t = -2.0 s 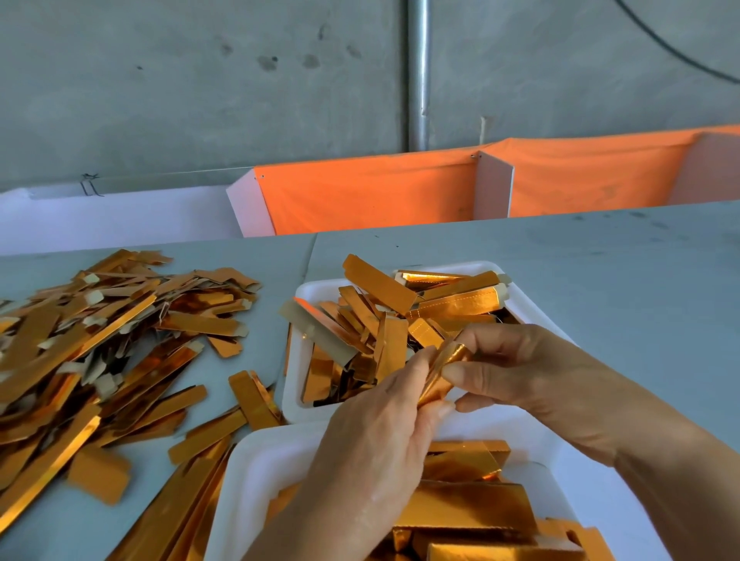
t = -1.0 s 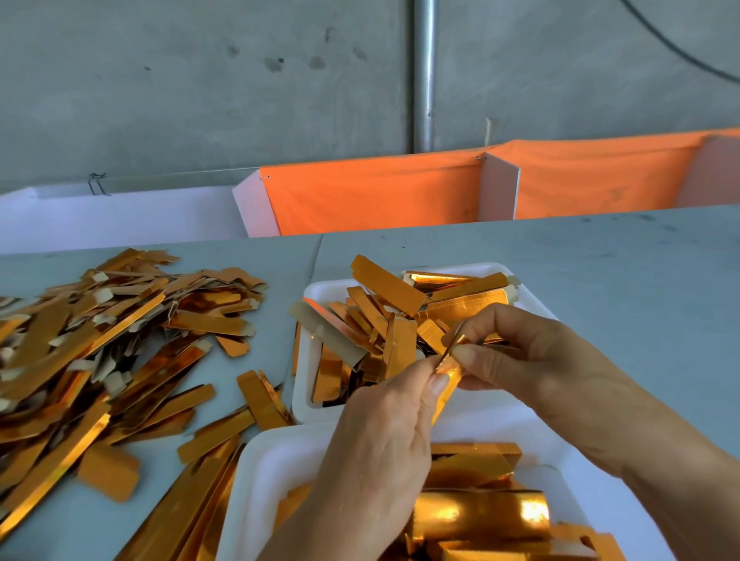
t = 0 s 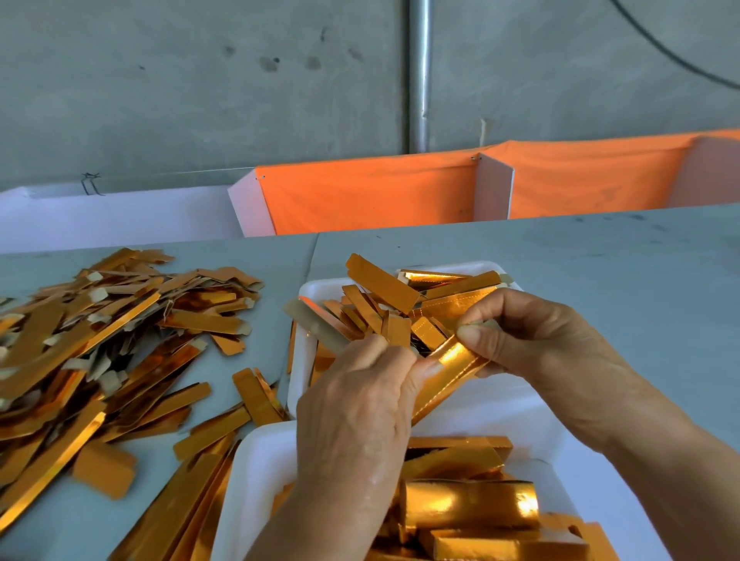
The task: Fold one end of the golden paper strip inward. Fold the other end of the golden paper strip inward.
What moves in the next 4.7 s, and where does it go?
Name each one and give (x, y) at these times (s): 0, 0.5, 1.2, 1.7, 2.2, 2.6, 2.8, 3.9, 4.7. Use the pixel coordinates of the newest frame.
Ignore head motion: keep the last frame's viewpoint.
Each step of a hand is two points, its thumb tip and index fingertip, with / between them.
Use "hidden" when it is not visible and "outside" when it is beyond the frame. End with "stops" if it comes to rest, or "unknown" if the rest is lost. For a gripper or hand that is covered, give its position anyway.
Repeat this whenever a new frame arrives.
golden paper strip: (445, 375) (443, 366) (426, 363) (423, 366) (429, 374) stops
left hand: (438, 350)/(416, 381) (482, 398)/(453, 313) (458, 389)/(456, 330) (456, 390)/(456, 327) (461, 400)/(465, 343) (453, 397)/(459, 346) (462, 400)/(465, 347) (458, 394)/(459, 345) (437, 398)/(442, 352)
right hand: (461, 332)/(457, 339) (447, 331)/(447, 333) (472, 334)/(470, 334) (485, 365)/(468, 332) (459, 367)/(478, 365) (473, 352)/(453, 344) (468, 372)/(453, 355) (464, 362)/(456, 350) (454, 365)/(450, 351)

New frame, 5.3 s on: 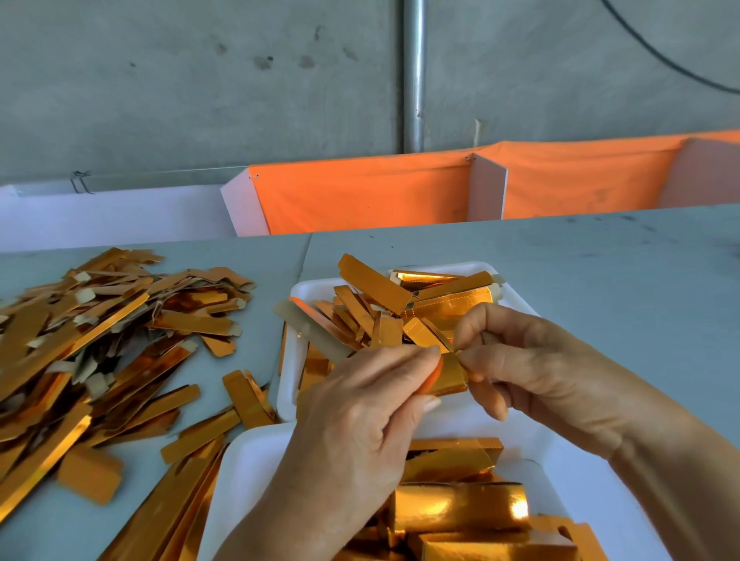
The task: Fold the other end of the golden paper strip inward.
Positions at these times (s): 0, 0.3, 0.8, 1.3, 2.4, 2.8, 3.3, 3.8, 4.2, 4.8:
golden paper strip: (430, 377) (431, 373) (434, 377) (432, 379) (438, 375) (396, 337) (428, 347) (430, 364) (414, 364) (413, 373)
left hand: (436, 394)/(443, 341) (436, 388)/(439, 340) (434, 401)/(443, 351) (434, 398)/(447, 343) (444, 389)/(446, 297) (442, 368)/(383, 292) (434, 381)/(439, 322) (441, 379)/(445, 322) (442, 379)/(444, 323) (449, 387)/(442, 349)
right hand: (453, 368)/(460, 359) (451, 364)/(448, 354) (466, 379)/(443, 354) (472, 369)/(447, 358) (475, 329)/(397, 367) (415, 437)/(400, 377) (447, 344)/(429, 315) (457, 339)/(452, 348) (465, 344)/(447, 335) (462, 355)/(451, 351)

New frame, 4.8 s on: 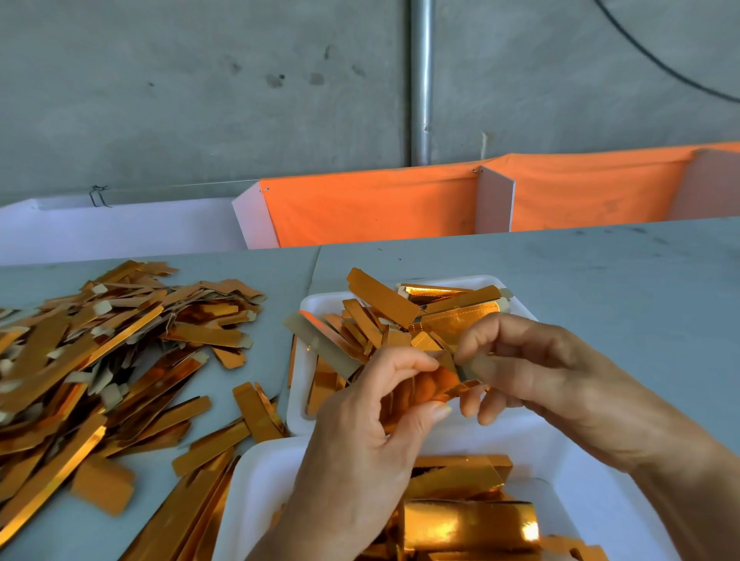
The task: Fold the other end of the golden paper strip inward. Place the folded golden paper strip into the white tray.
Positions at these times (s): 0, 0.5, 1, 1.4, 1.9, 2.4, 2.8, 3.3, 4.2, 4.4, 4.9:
golden paper strip: (421, 390) (418, 393) (424, 398) (422, 394) (424, 401) (427, 399) (434, 404) (434, 405) (436, 408) (440, 404) (443, 484)
left hand: (457, 404)/(450, 366) (454, 408)/(453, 368) (454, 419)/(458, 379) (448, 414)/(448, 374) (450, 420)/(458, 382) (449, 417)/(455, 385) (450, 421)/(459, 385) (459, 417)/(468, 380) (467, 427)/(467, 367) (462, 420)/(464, 366) (464, 416)/(467, 391)
right hand: (470, 372)/(459, 368) (478, 373)/(461, 370) (461, 393)/(463, 375) (474, 374)/(451, 362) (457, 392)/(453, 375) (456, 387)/(452, 374) (454, 401)/(452, 384) (468, 367)/(455, 368) (463, 372)/(469, 378) (455, 362)/(459, 376) (431, 369)/(430, 379)

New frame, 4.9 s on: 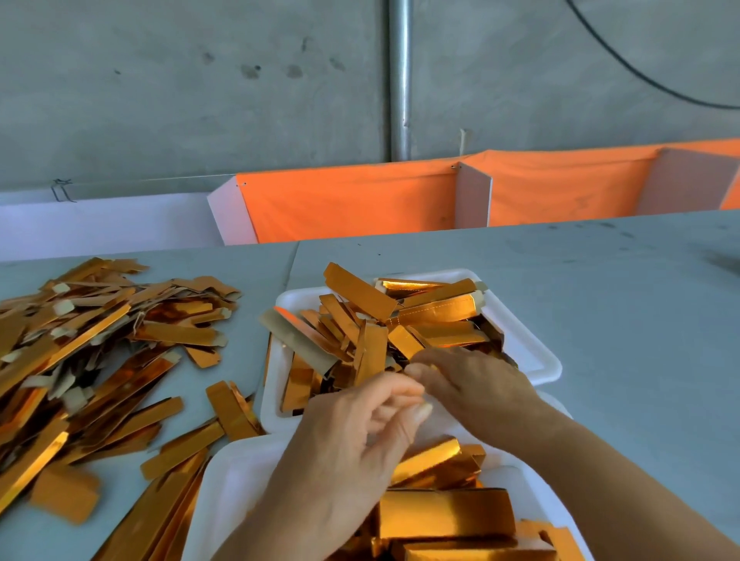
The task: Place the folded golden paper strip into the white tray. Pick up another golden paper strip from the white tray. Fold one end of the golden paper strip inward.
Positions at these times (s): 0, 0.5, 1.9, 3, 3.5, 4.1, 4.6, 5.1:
golden paper strip: hidden hidden (377, 356) (380, 367) (375, 366) (406, 363) (406, 350) (413, 372)
left hand: (435, 407)/(440, 382) (394, 382)/(404, 356) (390, 363)/(389, 366) (396, 373)/(392, 380) (386, 373)/(387, 373) (417, 382)/(391, 312) (418, 382)/(386, 299) (397, 373)/(396, 307)
right hand: (405, 362)/(406, 373) (399, 377)/(391, 377) (415, 357)/(420, 315) (392, 354)/(402, 366) (403, 346)/(404, 365) (411, 351)/(405, 319) (414, 361)/(420, 265) (423, 347)/(414, 322)

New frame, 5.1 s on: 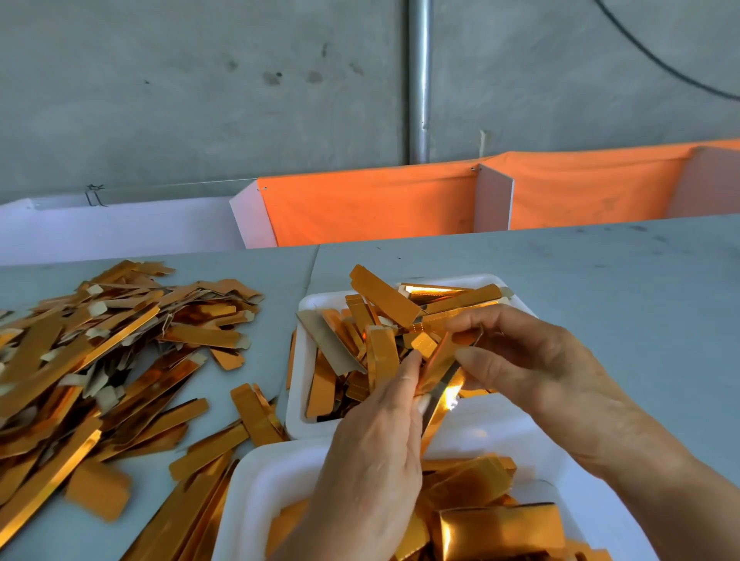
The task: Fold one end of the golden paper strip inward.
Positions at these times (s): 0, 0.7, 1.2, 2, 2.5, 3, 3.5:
golden paper strip: (443, 382) (450, 365) (448, 361) (431, 348) (436, 357) (424, 353) (429, 373)
left hand: (426, 383)/(424, 315) (437, 383)/(425, 314) (442, 394)/(427, 309) (427, 390)/(400, 361) (437, 408)/(419, 386) (423, 368)/(394, 345) (432, 405)/(423, 413)
right hand: (453, 357)/(443, 331) (468, 354)/(448, 314) (464, 352)/(451, 323) (439, 350)/(454, 331) (440, 347)/(431, 332) (435, 365)/(404, 323) (430, 366)/(420, 360)

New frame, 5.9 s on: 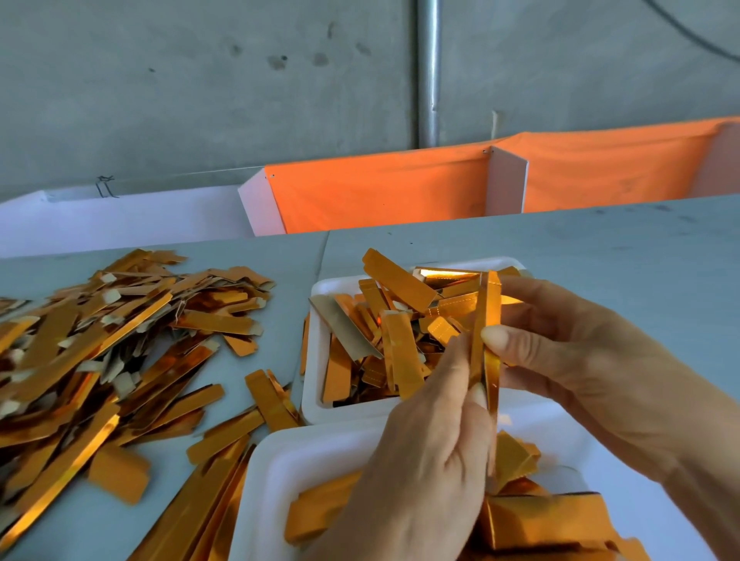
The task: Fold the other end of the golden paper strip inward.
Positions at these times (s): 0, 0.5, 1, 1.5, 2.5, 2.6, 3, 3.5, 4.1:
golden paper strip: (487, 353) (458, 329) (448, 324) (453, 332) (437, 320) (436, 321) (439, 320) (441, 315) (434, 323)
right hand: (494, 344)/(461, 288) (493, 337)/(500, 274) (453, 350)/(455, 346) (456, 360)/(465, 372) (460, 378)/(459, 345) (451, 381)/(462, 345) (465, 346)/(462, 344) (428, 339)/(445, 341) (458, 339)/(456, 354)

